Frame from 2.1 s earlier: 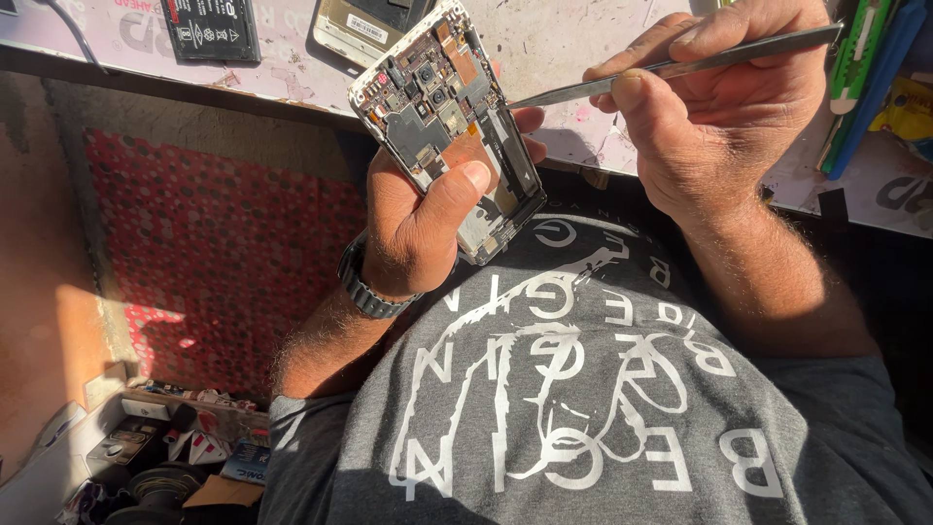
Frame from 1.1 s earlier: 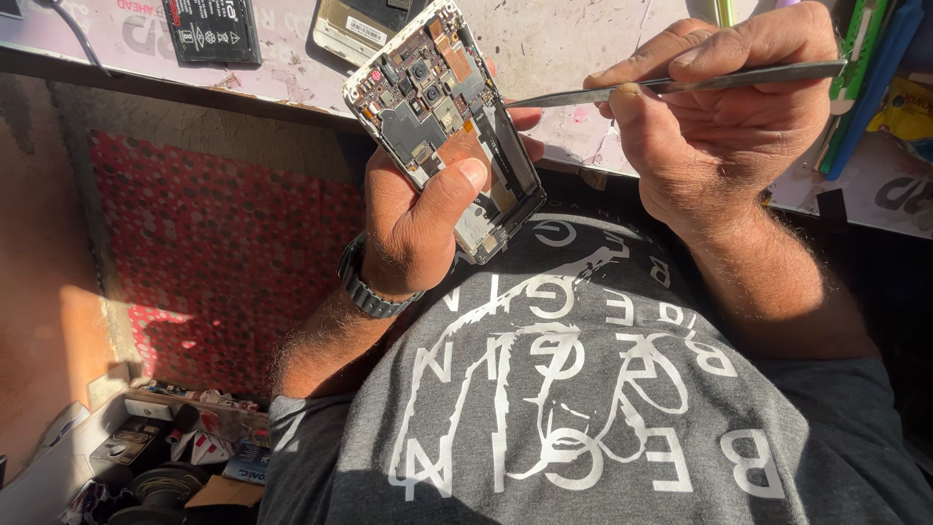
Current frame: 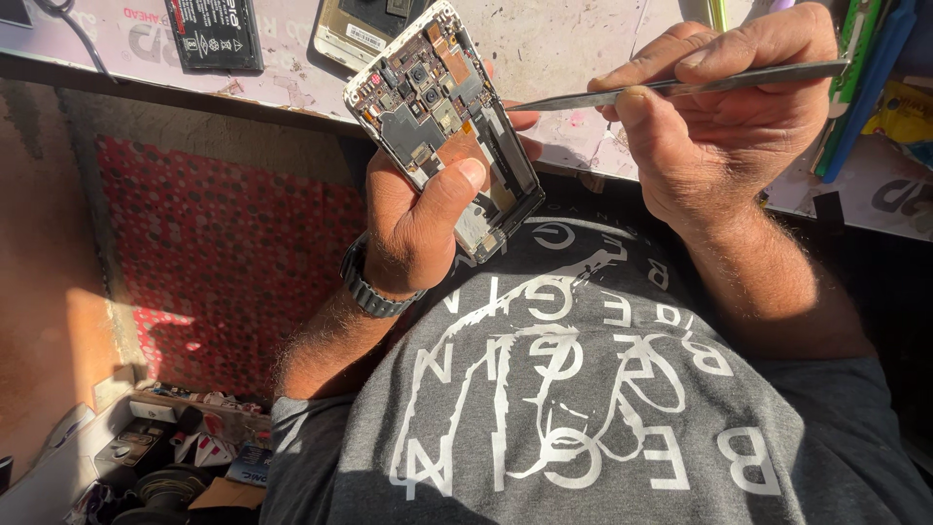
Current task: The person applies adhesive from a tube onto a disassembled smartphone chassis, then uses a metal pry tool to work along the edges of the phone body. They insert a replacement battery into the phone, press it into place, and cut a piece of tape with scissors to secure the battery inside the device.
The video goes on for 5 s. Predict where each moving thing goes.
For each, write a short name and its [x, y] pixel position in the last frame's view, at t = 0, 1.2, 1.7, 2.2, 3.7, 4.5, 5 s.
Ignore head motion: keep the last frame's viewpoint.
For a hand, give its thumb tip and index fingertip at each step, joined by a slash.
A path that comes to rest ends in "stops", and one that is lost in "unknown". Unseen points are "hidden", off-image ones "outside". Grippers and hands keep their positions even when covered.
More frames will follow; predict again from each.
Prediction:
opened smartphone chassis: [446, 134] [457, 145] [468, 164] [468, 166] [461, 150] [462, 147] [468, 151]
metal tweezers: [679, 88] [633, 49] [621, 63] [618, 65] [632, 59] [654, 53] [652, 50]
left hand: [470, 166]/[503, 113] [477, 187]/[504, 93] [484, 207]/[521, 111] [488, 203]/[520, 113] [485, 189]/[510, 99] [482, 183]/[509, 88] [490, 191]/[516, 96]
right hand: [635, 93]/[707, 63] [647, 44]/[665, 33] [630, 52]/[642, 40] [628, 51]/[641, 42] [647, 53]/[665, 37] [662, 55]/[690, 23] [656, 54]/[686, 26]

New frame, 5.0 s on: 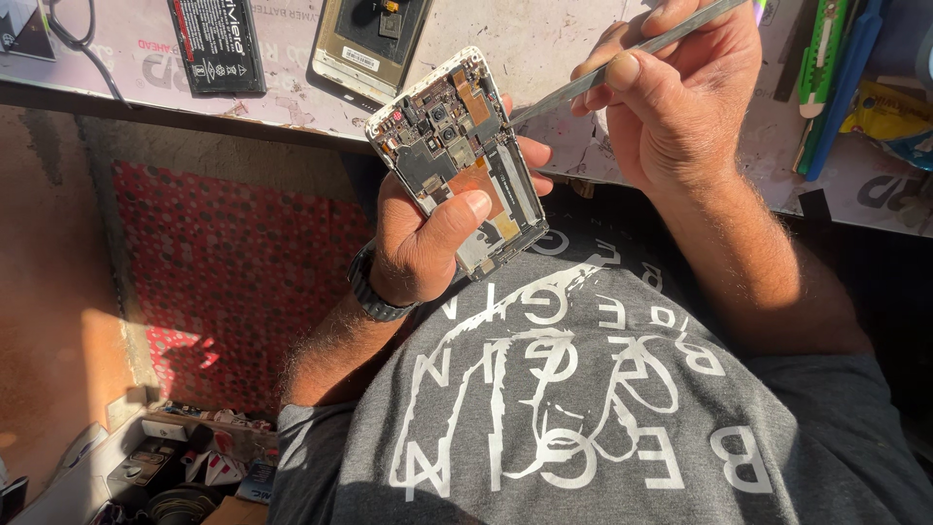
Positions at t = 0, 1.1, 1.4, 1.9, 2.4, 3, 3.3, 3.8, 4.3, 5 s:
opened smartphone chassis: [458, 163] [444, 153] [439, 146] [431, 136] [421, 124] [413, 122] [411, 122] [400, 124] [398, 140] [415, 127]
metal tweezers: [627, 61] [615, 76] [608, 78] [611, 83] [615, 82] [626, 94] [635, 101] [636, 103] [643, 114] [644, 104]
left hand: [479, 200]/[502, 109] [465, 187]/[485, 101] [463, 176]/[482, 103] [447, 164]/[475, 94] [440, 151]/[472, 92] [431, 146]/[463, 91] [429, 146]/[458, 91] [426, 152]/[451, 95] [435, 176]/[426, 74] [432, 154]/[463, 105]
right hand: [630, 64]/[658, 37] [620, 83]/[644, 57] [620, 74]/[638, 49] [616, 73]/[643, 49] [604, 83]/[643, 51] [609, 97]/[650, 66] [614, 106]/[657, 70] [616, 103]/[658, 70] [619, 119]/[662, 87] [618, 110]/[658, 79]

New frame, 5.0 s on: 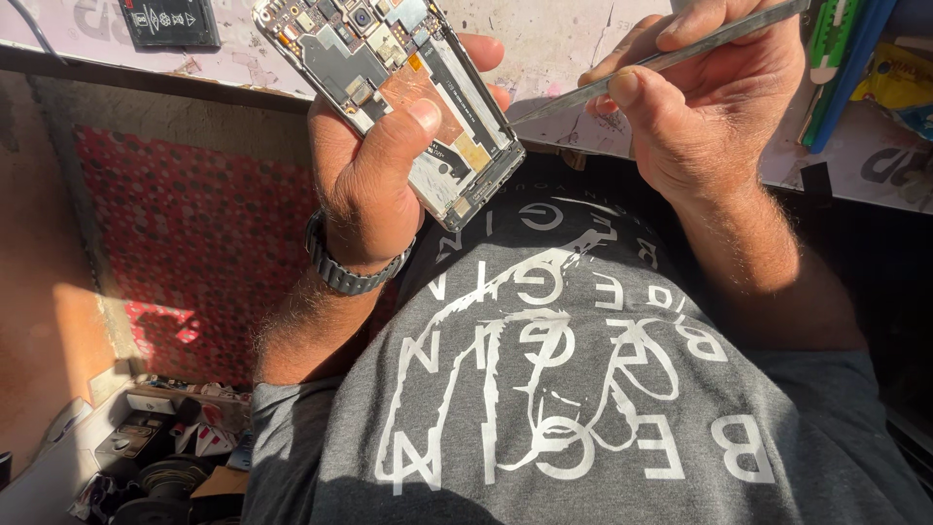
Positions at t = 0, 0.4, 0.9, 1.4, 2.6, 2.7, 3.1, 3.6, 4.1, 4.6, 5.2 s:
opened smartphone chassis: [401, 85] [413, 88] [425, 95] [439, 102] [463, 117] [474, 111] [528, 15] outside [533, 22] stops
metal tweezers: [659, 63] [661, 64] [665, 62] [656, 48] [661, 8] outside outside outside outside hidden hidden
black Riviera phone battery: [171, 20] [171, 20] [171, 20] [171, 20] [171, 20] [171, 20] [171, 20] [171, 20] [171, 20] [194, 17] [214, 14]
left hand: [421, 116]/[456, 59] [435, 117]/[469, 55] [445, 128]/[472, 47] [458, 140]/[500, 101] [477, 158]/[523, 93] [473, 151]/[519, 84] [529, 28]/[521, 4] outside [142, 33]/outside [145, 59]/[165, 69] [195, 64]/[197, 69]
right hand: [630, 69]/[677, 34] [635, 65]/[684, 23] [634, 67]/[682, 26] [635, 45]/[680, 8] outside outside outside outside outside unknown

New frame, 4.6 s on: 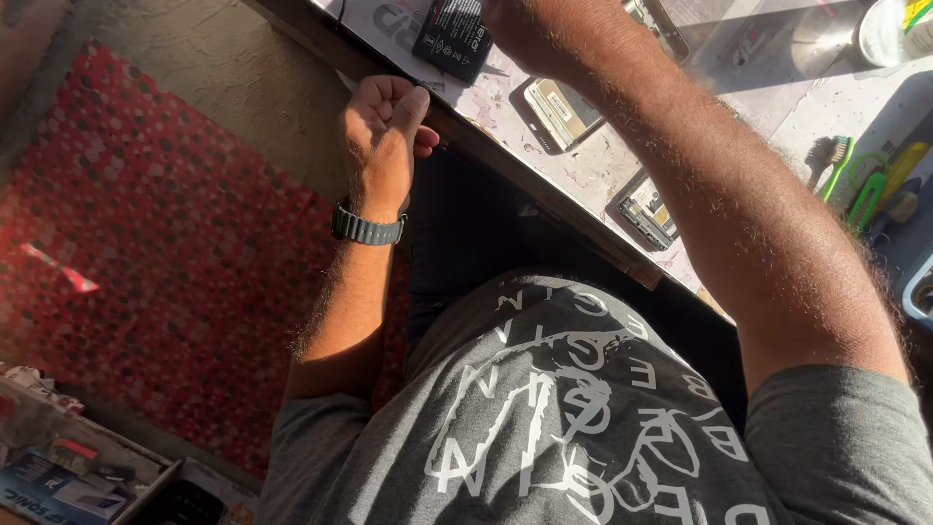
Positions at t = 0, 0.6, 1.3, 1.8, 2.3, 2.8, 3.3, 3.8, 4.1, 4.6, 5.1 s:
opened smartphone chassis: [646, 213] [646, 213] [646, 213] [646, 213] [646, 213] [646, 213] [646, 213] [646, 213] [646, 213] [646, 213] [668, 183]
metal tweezers: hidden hidden [771, 268] [813, 281] [796, 277] [788, 272] [788, 271] [778, 262] [745, 244] [728, 239] [715, 245]
black Riviera phone battery: [458, 60] [447, 68] [621, 135] [634, 181] [647, 197] [648, 196] [655, 196] [665, 198] [672, 200] [672, 197] [668, 206]
left hand: [423, 73]/[419, 84] [436, 93]/[430, 95] [621, 166]/[622, 149] [624, 199]/[644, 201] [629, 226]/[646, 227] [628, 227]/[646, 228] [631, 230]/[647, 228] [642, 229]/[651, 225] [646, 224]/[660, 222] [623, 218]/[662, 139] [668, 194]/[659, 175]

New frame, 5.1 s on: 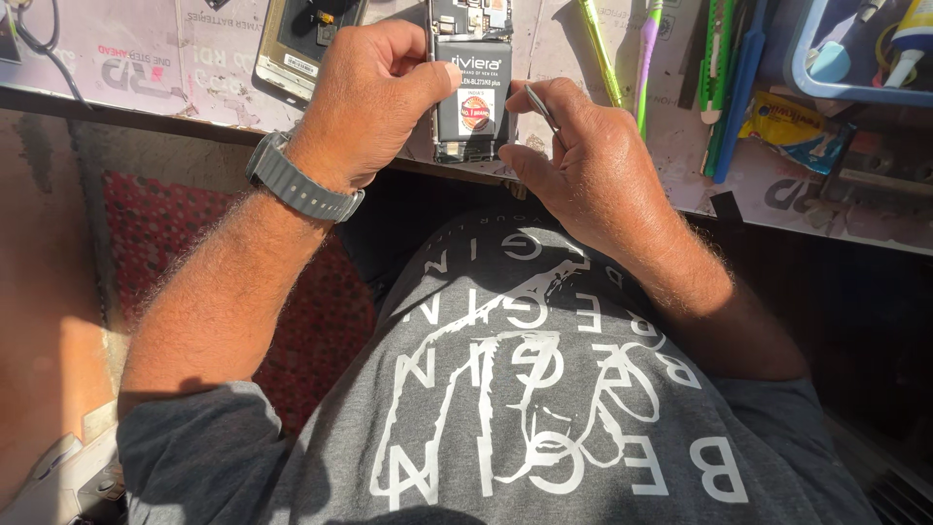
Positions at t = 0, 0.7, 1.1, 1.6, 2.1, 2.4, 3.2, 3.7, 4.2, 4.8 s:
opened smartphone chassis: [472, 58] [468, 54] [469, 54] [482, 62] [491, 69] [490, 73] [468, 98] [478, 65] [487, 58] [487, 56]
metal tweezers: [541, 108] [588, 119] [587, 111] [587, 96] [587, 94] [587, 89] [577, 97] [595, 69] stops
black Riviera phone battery: [474, 89] [484, 106] [488, 105] [492, 110] [501, 117] [501, 116] [486, 105] [491, 117] stops
left hand: [453, 77]/[445, 58] [444, 94]/[455, 79] [455, 116]/[463, 70] [469, 129]/[472, 65] [483, 134]/[479, 82] [482, 127]/[479, 84] [486, 128]/[469, 78] [491, 130]/[471, 85] [484, 111]/[477, 85] [481, 100]/[473, 87]
right hand: [504, 156]/[516, 100] [523, 158]/[530, 86] [519, 154]/[528, 90] [530, 129]/[535, 96] [533, 124]/[541, 103] [534, 115]/[543, 114] [518, 136]/[528, 115] [530, 100]/[541, 91] [532, 97]/[543, 89] [526, 111]/[535, 81]

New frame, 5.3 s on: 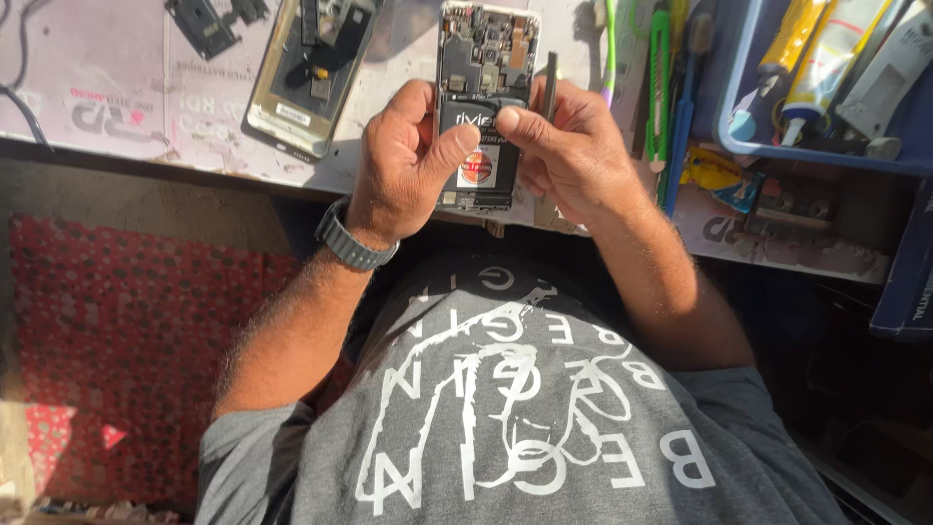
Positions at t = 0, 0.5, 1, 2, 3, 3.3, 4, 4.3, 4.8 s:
opened smartphone chassis: [485, 108] [475, 92] [475, 95] [470, 104] [469, 110] [465, 112] [475, 119] [471, 124] [461, 127]
metal tweezers: [550, 92] [538, 90] [539, 91] [546, 115] [551, 114] [536, 117] [553, 131] [540, 139] [533, 138]
black Riviera phone battery: [480, 143] [474, 129] [475, 129] [474, 143] [466, 151] [470, 152] [475, 138] [471, 136] [464, 132]
left hand: [472, 131]/[463, 121] [466, 123]/[460, 105] [471, 134]/[462, 105] [462, 141]/[456, 122] [458, 126]/[452, 104] [462, 128]/[446, 114] [473, 140]/[454, 86] [474, 144]/[458, 97] [455, 119]/[450, 98]
right hand: [512, 118]/[509, 122] [497, 124]/[492, 111] [497, 126]/[497, 113] [503, 137]/[512, 145] [506, 141]/[507, 140] [496, 143]/[509, 148] [493, 156]/[503, 129] [484, 171]/[494, 134] [472, 175]/[490, 129]

